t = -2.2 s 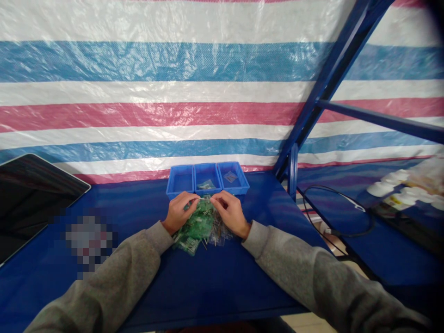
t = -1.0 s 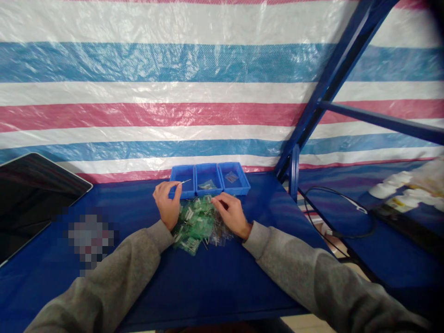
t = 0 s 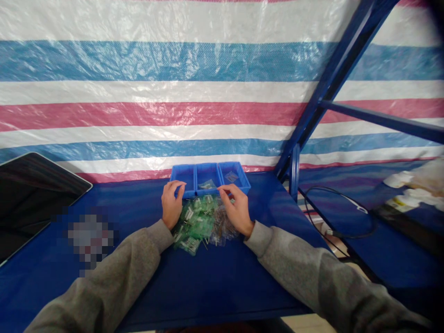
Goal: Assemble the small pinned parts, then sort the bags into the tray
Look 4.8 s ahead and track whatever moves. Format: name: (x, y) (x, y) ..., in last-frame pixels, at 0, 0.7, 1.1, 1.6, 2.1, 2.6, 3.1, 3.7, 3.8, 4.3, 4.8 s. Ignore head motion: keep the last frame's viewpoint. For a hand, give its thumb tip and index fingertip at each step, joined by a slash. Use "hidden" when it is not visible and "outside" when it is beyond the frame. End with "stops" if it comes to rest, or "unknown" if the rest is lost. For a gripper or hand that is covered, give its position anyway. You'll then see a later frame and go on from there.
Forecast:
thin metal pin: (186, 184) (185, 183) (184, 183) (187, 185) (197, 193) hidden hidden hidden hidden hidden hidden
small clear plastic bag: (220, 191) (229, 179) hidden hidden hidden hidden hidden hidden hidden hidden hidden
left hand: (184, 188)/(186, 186) (183, 187)/(186, 185) (182, 187)/(185, 185) (184, 188)/(188, 187) (194, 197)/(197, 195) (202, 205)/(203, 200) (199, 202)/(200, 201) (201, 205)/(201, 202) (202, 206)/(201, 202) (202, 207)/(200, 207) (202, 205)/(202, 203)
right hand: (224, 191)/(218, 191) (223, 191)/(220, 184) (224, 193)/(219, 186) (221, 212)/(206, 202) (216, 205)/(210, 203) (220, 195)/(216, 195) (212, 202)/(212, 199) (213, 202)/(211, 200) (212, 203)/(210, 200) (210, 204)/(213, 209) (211, 203)/(214, 209)

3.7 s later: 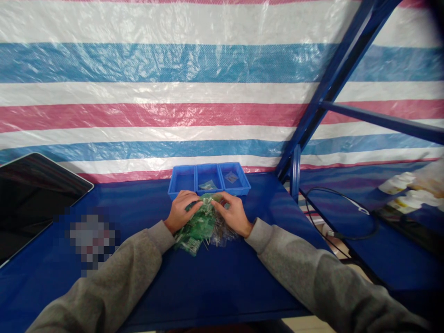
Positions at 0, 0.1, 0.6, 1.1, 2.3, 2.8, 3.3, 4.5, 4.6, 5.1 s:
right hand: (213, 203)/(212, 200) (213, 203)/(211, 201) (211, 204)/(214, 209) (212, 203)/(214, 209) (211, 205)/(213, 209) (210, 205)/(214, 210) (212, 204)/(214, 209) (214, 202)/(212, 200) (214, 202)/(212, 199) (215, 200)/(215, 203)

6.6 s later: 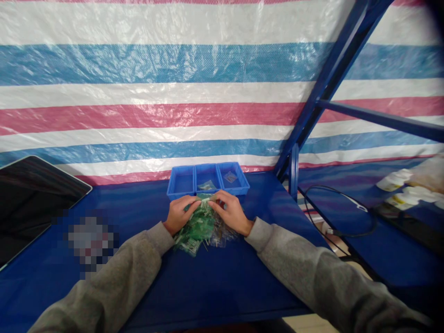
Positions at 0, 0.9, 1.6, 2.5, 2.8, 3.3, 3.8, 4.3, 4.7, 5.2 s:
small bag with green circuit board: (205, 201) (206, 200) (206, 194) (208, 191) (205, 184) stops
left hand: (199, 204)/(200, 204) (202, 208)/(200, 208) (202, 208)/(202, 209) (194, 200)/(196, 195) (192, 198)/(194, 193) (193, 198)/(197, 196) (194, 199)/(198, 200) stops
right hand: (211, 203)/(212, 205) (211, 202)/(216, 208) (210, 204)/(213, 209) (216, 194)/(216, 198) (219, 189)/(219, 181) (218, 202)/(215, 202) (220, 205)/(221, 204) (217, 203)/(220, 198) (220, 203)/(211, 198) (220, 202)/(214, 200)

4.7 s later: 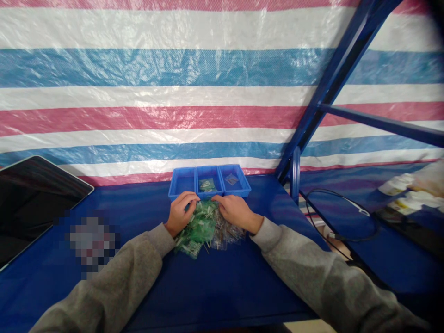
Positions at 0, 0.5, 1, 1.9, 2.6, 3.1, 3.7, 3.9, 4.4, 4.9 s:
small clear plastic bag: hidden hidden hidden (218, 203) (215, 197) (209, 204) stops
left hand: (196, 202)/(200, 202) (196, 202)/(200, 203) (196, 202)/(200, 203) (197, 202)/(201, 203) (203, 207)/(206, 201) (203, 209)/(204, 206) (203, 211)/(204, 208) (202, 209)/(203, 207) (205, 212)/(205, 210) (204, 210)/(205, 210)
right hand: (222, 205)/(213, 200) (222, 205)/(215, 202) (222, 205)/(216, 203) (223, 204)/(219, 202) (221, 194)/(218, 193) (216, 202)/(213, 203) (212, 207)/(209, 207) (209, 211)/(207, 206) (212, 206)/(210, 209) (211, 207)/(210, 211)

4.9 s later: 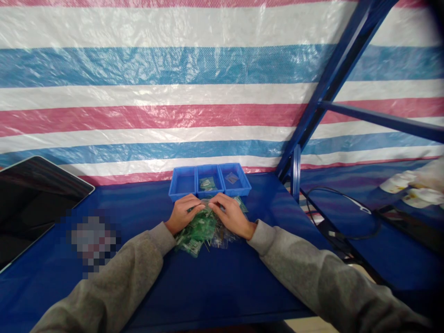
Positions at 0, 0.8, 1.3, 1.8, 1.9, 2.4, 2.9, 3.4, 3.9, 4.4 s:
small clear plastic bag: (207, 203) (207, 204) (206, 204) (209, 203) (209, 203) (208, 203) (215, 195) (230, 179) stops
small bag with green circuit board: hidden hidden hidden hidden hidden hidden hidden (221, 202) (221, 202) (207, 194)
left hand: (204, 209)/(205, 208) (203, 208)/(202, 211) (203, 207)/(203, 209) (206, 211)/(207, 209) (206, 211)/(206, 210) (203, 207)/(205, 206) (199, 204)/(203, 200) (202, 205)/(204, 205) (202, 206)/(205, 205) (200, 203)/(201, 190)
right hand: (211, 206)/(210, 209) (211, 206)/(208, 207) (211, 208)/(209, 207) (214, 204)/(213, 208) (215, 204)/(213, 207) (212, 206)/(211, 210) (220, 192)/(219, 196) (226, 186)/(228, 190) (232, 204)/(232, 205) (216, 197)/(215, 199)

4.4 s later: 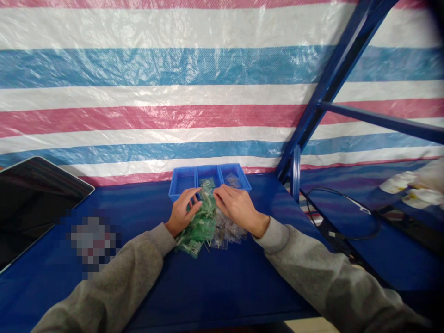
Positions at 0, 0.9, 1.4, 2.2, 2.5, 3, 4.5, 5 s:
small bag with green circuit board: (207, 195) (209, 201) (210, 202) (208, 200) (208, 199) (206, 203) stops
left hand: (200, 204)/(201, 191) (203, 208)/(200, 209) (202, 207)/(203, 202) (201, 206)/(201, 205) (204, 208)/(200, 212) (204, 209)/(201, 210) (204, 208)/(203, 208) (204, 207)/(204, 207)
right hand: (216, 197)/(215, 199) (212, 206)/(215, 212) (211, 207)/(214, 212) (210, 209)/(212, 211) (214, 204)/(214, 210) (213, 206)/(210, 208) (213, 206)/(212, 209) (214, 206)/(209, 201)

